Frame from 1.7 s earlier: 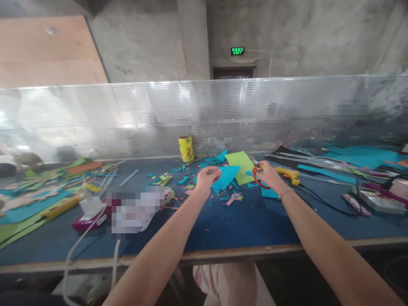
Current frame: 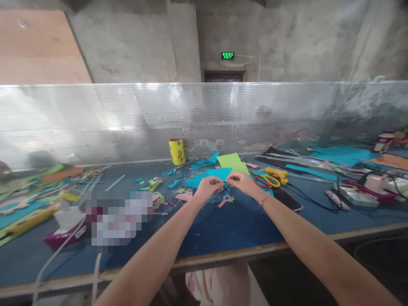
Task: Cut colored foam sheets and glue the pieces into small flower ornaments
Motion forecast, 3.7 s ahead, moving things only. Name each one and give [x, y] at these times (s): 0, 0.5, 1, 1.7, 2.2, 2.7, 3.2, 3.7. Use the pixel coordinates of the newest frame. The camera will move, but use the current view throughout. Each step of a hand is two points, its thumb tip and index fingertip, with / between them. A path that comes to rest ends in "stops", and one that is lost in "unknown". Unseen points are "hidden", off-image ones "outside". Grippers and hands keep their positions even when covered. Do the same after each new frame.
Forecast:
right hand: [227, 182]/[228, 184] [229, 179]/[227, 179] [230, 181]/[223, 179] [226, 181]/[223, 175] [226, 178]/[224, 173] [226, 177]/[225, 176] [226, 178]/[223, 177] [225, 180]/[220, 178]

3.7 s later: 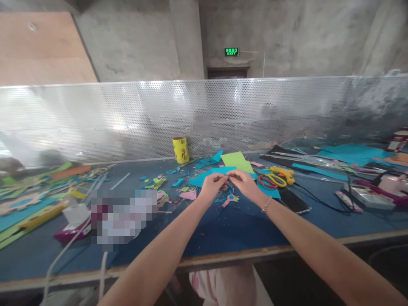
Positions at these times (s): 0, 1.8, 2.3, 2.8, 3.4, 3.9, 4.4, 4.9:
yellow hot glue gun: [283, 173] [283, 173] [281, 173] [273, 168] [255, 160] [248, 167] [244, 171] [243, 171]
small blue foam piece: [227, 176] [219, 174] [218, 175] stops
left hand: [230, 177]/[228, 181] [224, 175]/[220, 175] [222, 177]/[217, 175] stops
right hand: [229, 179]/[224, 177] [255, 171]/[255, 172] [279, 176]/[282, 176] unknown

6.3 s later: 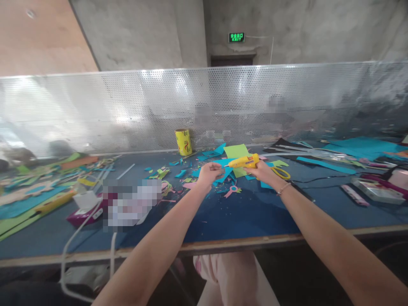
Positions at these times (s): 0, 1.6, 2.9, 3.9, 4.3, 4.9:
yellow hot glue gun: [245, 162] [280, 165] [286, 168] stops
small blue foam piece: [222, 168] [221, 168] [227, 167] [228, 167] stops
right hand: [244, 170]/[244, 169] [279, 163]/[289, 162] [228, 170]/[228, 169] [229, 169]/[229, 168] [230, 167]/[230, 168] [233, 165]/[232, 169]

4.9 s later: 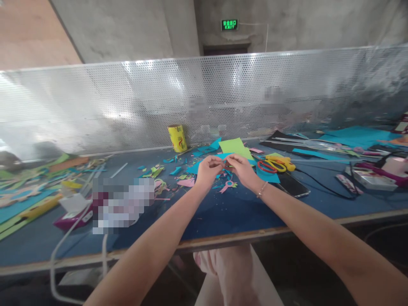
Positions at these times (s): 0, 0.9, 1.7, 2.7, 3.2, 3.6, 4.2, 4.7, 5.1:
small blue foam piece: [225, 162] [225, 162] [227, 162] [226, 163] [225, 163] [218, 165] [217, 166] [217, 166] [223, 169]
pink foam flower ornament: [228, 184] [228, 184] [228, 184] [228, 184] [228, 184] [228, 184] [227, 185] [228, 176] [229, 172]
left hand: [226, 165]/[221, 162] [227, 166]/[221, 162] [228, 168]/[223, 163] [226, 168]/[224, 167] [225, 167]/[221, 167] [221, 166]/[216, 165] [221, 166]/[218, 170] [219, 166]/[217, 170] [226, 169]/[224, 171]
right hand: [227, 160]/[226, 163] [225, 164]/[226, 164] [228, 162]/[229, 162] [230, 161]/[232, 161] [229, 164]/[227, 158] [237, 170]/[233, 166] [227, 188]/[236, 186] [229, 179]/[227, 168] [229, 176]/[227, 162]

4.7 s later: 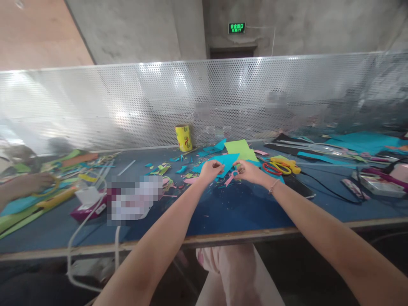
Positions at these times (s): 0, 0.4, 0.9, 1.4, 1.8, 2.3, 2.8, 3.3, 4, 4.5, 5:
small blue foam piece: [222, 167] [229, 169] [229, 170] [229, 170] [230, 171] [230, 172] [230, 171] [229, 169] stops
pink foam flower ornament: [233, 176] [235, 172] [238, 170] [241, 169] [241, 169] [241, 169] [240, 171] [239, 172] stops
left hand: [225, 167]/[222, 170] [232, 169]/[229, 171] [231, 168]/[228, 170] [232, 172]/[229, 173] [232, 174]/[230, 174] [232, 174]/[230, 175] [233, 174]/[231, 173] [231, 169]/[227, 168] [232, 168]/[228, 168] [232, 170]/[228, 165] [232, 168]/[228, 164]
right hand: [235, 179]/[233, 169] [235, 177]/[233, 163] [237, 169]/[237, 164] [237, 165]/[237, 164] [237, 166]/[237, 166] [236, 168]/[235, 167] stops

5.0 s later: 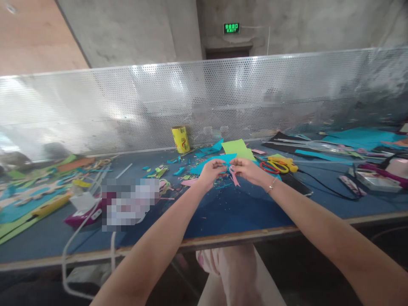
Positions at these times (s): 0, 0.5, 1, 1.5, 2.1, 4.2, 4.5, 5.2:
pink foam flower ornament: [233, 173] [234, 172] [234, 170] [235, 169] [233, 170] [229, 183] [227, 183] [225, 180]
left hand: [229, 168]/[225, 164] [226, 167]/[225, 163] [222, 166]/[225, 158] [225, 170]/[230, 159] [231, 167]/[229, 161] [229, 189]/[235, 189] [229, 184]/[233, 185] [227, 186]/[229, 184]

